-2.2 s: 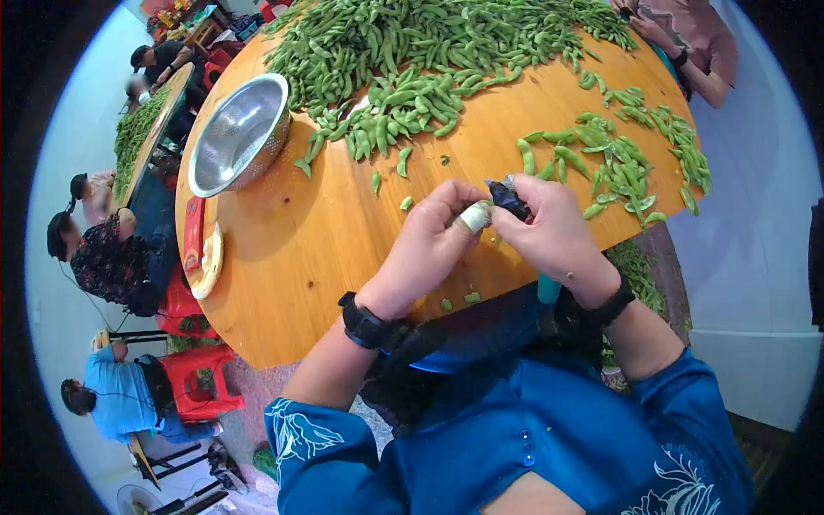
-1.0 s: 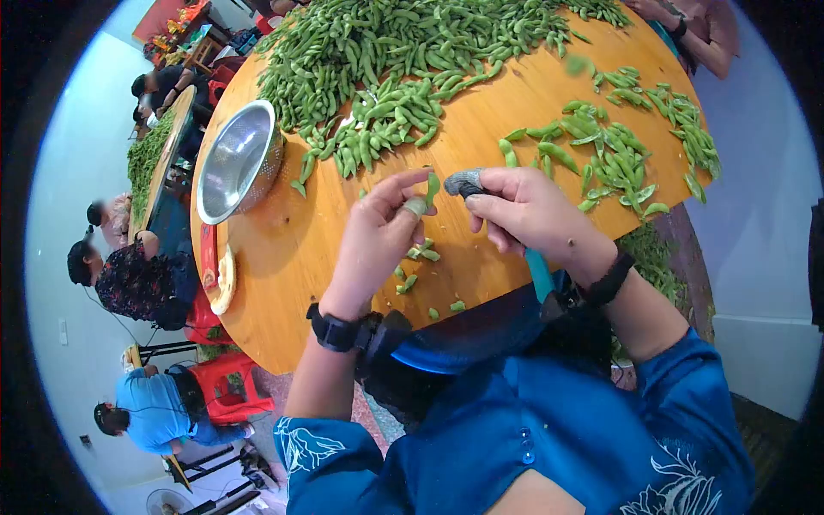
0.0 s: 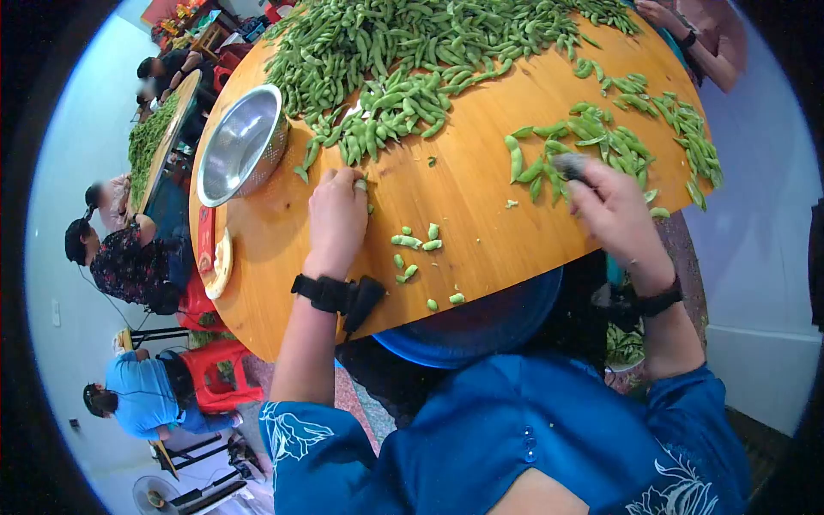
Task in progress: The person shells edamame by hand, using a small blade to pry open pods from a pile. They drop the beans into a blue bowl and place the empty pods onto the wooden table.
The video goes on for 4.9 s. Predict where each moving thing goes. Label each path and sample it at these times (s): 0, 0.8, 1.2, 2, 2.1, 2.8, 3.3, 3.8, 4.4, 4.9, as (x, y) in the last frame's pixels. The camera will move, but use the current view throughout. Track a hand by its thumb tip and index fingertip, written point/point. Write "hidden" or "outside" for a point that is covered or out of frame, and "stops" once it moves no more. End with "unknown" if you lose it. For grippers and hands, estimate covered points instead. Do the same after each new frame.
small knife with teal handle: (600, 221) (513, 265) (511, 271) (605, 202) (610, 197) (558, 224) (498, 242) (483, 248) (486, 242) (561, 207)
short green edamame pod: (364, 182) (441, 218) (441, 226) hidden hidden hidden hidden hidden hidden hidden
green edamame pod: (434, 129) (434, 129) (434, 129) (434, 129) (434, 129) (437, 129) (434, 183) (427, 186) (428, 183) (514, 153)
left hand: (359, 185)/(355, 171) (435, 228)/(443, 204) (440, 233)/(441, 212) (415, 267)/(424, 255) (412, 220)/(419, 212) (431, 136)/(429, 129) (434, 202)/(433, 173) (426, 201)/(428, 187) (425, 190)/(434, 177) (405, 208)/(426, 196)
right hand: (574, 183)/(560, 165) (466, 232)/(455, 240) (453, 240)/(436, 232) (591, 188)/(585, 176) (595, 188)/(589, 178) (522, 179)/(509, 182) (451, 203)/(447, 217) (445, 200)/(434, 203) (442, 201)/(429, 190) (535, 162)/(518, 153)

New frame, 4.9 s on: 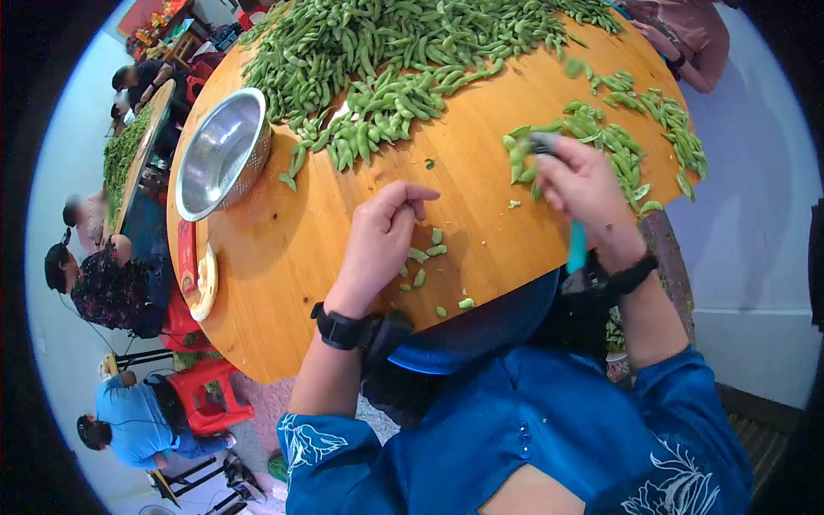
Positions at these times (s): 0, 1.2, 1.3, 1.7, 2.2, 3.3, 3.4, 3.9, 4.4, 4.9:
small knife with teal handle: (569, 206) (607, 204) (587, 209) (529, 228) (523, 235) (542, 228) (553, 218) (526, 233) (523, 229) (515, 223)
green edamame pod: hidden (412, 138) (437, 155) (461, 175) (459, 184) (425, 177) (431, 176) (456, 193) (459, 190) (463, 199)
left hand: (408, 213)/(429, 199) (397, 156)/(397, 131) (422, 169)/(420, 140) (451, 199)/(463, 155) (453, 205)/(459, 171) (418, 165)/(425, 161) (414, 162)/(420, 161) (437, 180)/(451, 168) (439, 187)/(457, 174) (463, 202)/(460, 198)
right hand: (542, 161)/(523, 153) (583, 182)/(567, 169) (555, 179)/(535, 178) (483, 190)/(484, 209) (480, 195)/(468, 202) (506, 171)/(489, 168) (518, 162)/(503, 156) (474, 202)/(485, 203) (480, 193)/(488, 203) (485, 205)/(504, 202)

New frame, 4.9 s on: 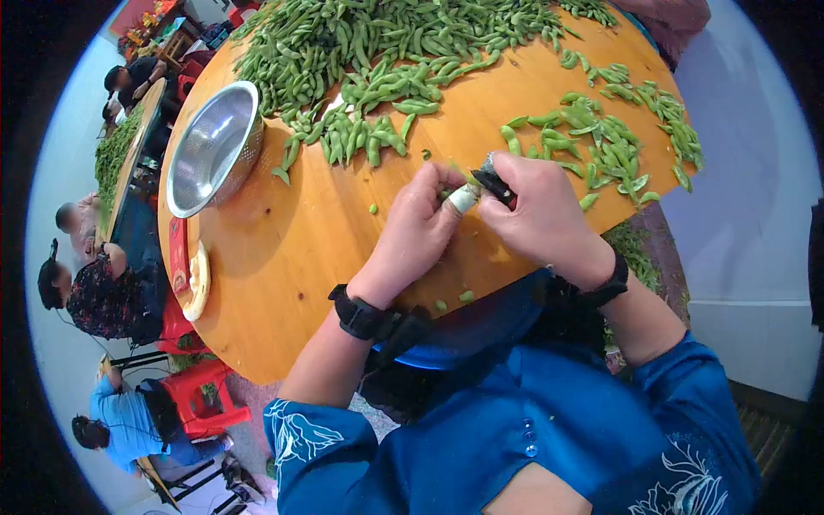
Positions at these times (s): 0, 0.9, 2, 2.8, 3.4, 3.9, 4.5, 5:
small knife with teal handle: (518, 212) (632, 173) (576, 214) (531, 230) (528, 235) (516, 236) (579, 211) (594, 205)
green edamame pod: (407, 127) (407, 127) (483, 161) (457, 181) (459, 190) (450, 191) (520, 158) hidden
left hand: (463, 191)/(460, 188) (438, 181)/(429, 172) (479, 165)/(487, 154) (449, 193)/(458, 168) (459, 195)/(461, 176) (447, 196)/(445, 185) (432, 211)/(445, 200) (385, 157)/(393, 137)
right hand: (487, 194)/(505, 190) (610, 156)/(613, 157) (533, 172)/(530, 191) (484, 195)/(480, 213) (478, 195)/(460, 197) (473, 204)/(461, 207) (543, 169)/(529, 158) (561, 171)/(545, 160)

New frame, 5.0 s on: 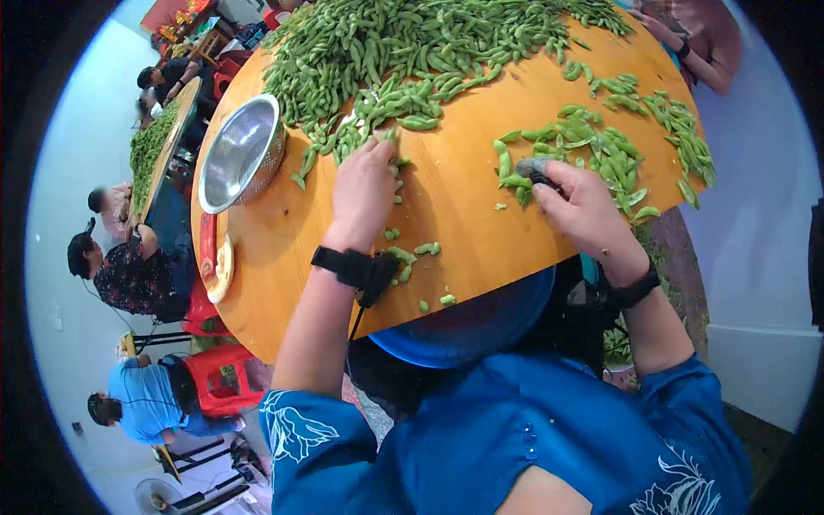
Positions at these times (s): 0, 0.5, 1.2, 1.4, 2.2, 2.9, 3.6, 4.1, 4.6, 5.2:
small knife with teal handle: (573, 219) (509, 235) (496, 245) (512, 241) (488, 249) (487, 234) (503, 229) (502, 239) (599, 212) (533, 227)
green edamame pod: (399, 162) (442, 183) (438, 192) (439, 197) (409, 187) (429, 199) (454, 206) (449, 224) hidden hidden
green edamame pod: (393, 145) (393, 145) (393, 145) (393, 145) (393, 145) (393, 145) (393, 145) (393, 145) (396, 142) (451, 174)
left hand: (383, 170)/(392, 151) (437, 202)/(442, 176) (437, 209)/(442, 197) (424, 199)/(439, 182) (411, 192)/(425, 183) (422, 210)/(434, 190) (443, 210)/(450, 213) (436, 230)/(445, 231) (406, 161)/(392, 164) (442, 192)/(448, 162)
right hand: (538, 185)/(526, 174) (465, 198)/(470, 219) (457, 201)/(443, 202) (467, 193)/(454, 198) (451, 203)/(439, 206) (436, 194)/(449, 209) (457, 192)/(473, 197) (456, 209)/(475, 212) (572, 178)/(560, 160) (488, 185)/(489, 204)

